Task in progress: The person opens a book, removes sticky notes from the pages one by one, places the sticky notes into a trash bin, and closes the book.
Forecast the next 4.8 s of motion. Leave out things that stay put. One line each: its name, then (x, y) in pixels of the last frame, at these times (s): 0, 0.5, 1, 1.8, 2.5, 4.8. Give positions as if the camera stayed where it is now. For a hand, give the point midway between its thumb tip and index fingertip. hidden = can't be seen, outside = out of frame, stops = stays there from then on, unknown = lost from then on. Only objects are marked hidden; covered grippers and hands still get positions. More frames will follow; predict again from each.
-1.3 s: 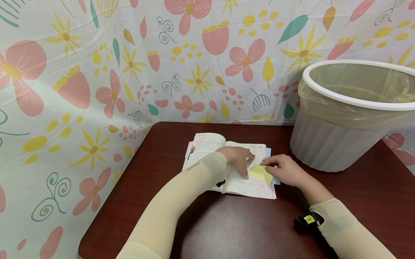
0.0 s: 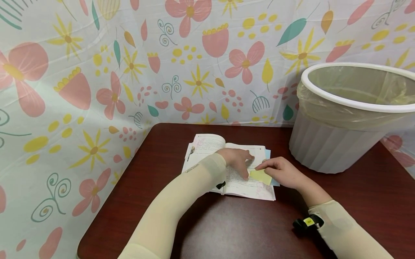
yellow sticky note: (261, 176) (261, 176) (262, 175) (269, 171) (298, 127) hidden
right hand: (267, 170) (268, 169) (270, 167) (275, 159) (299, 115) unknown

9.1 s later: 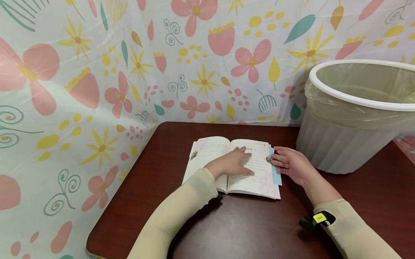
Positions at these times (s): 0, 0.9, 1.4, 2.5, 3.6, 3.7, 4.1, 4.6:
left hand: (259, 164) (261, 162) (258, 157) (251, 141) (228, 128) (226, 128) (213, 126) (201, 126)
right hand: (282, 148) (279, 145) (274, 138) (254, 129) (229, 151) (228, 153) (223, 163) (223, 171)

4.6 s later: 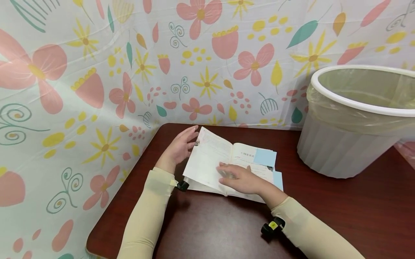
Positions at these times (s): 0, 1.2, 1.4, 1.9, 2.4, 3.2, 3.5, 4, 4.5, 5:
left hand: (203, 128) (206, 139) (207, 140) (225, 147) (249, 159) (256, 165) (258, 165) stops
right hand: (225, 173) (227, 176) (228, 174) (238, 162) (251, 154) (258, 151) (264, 151) (276, 148) stops

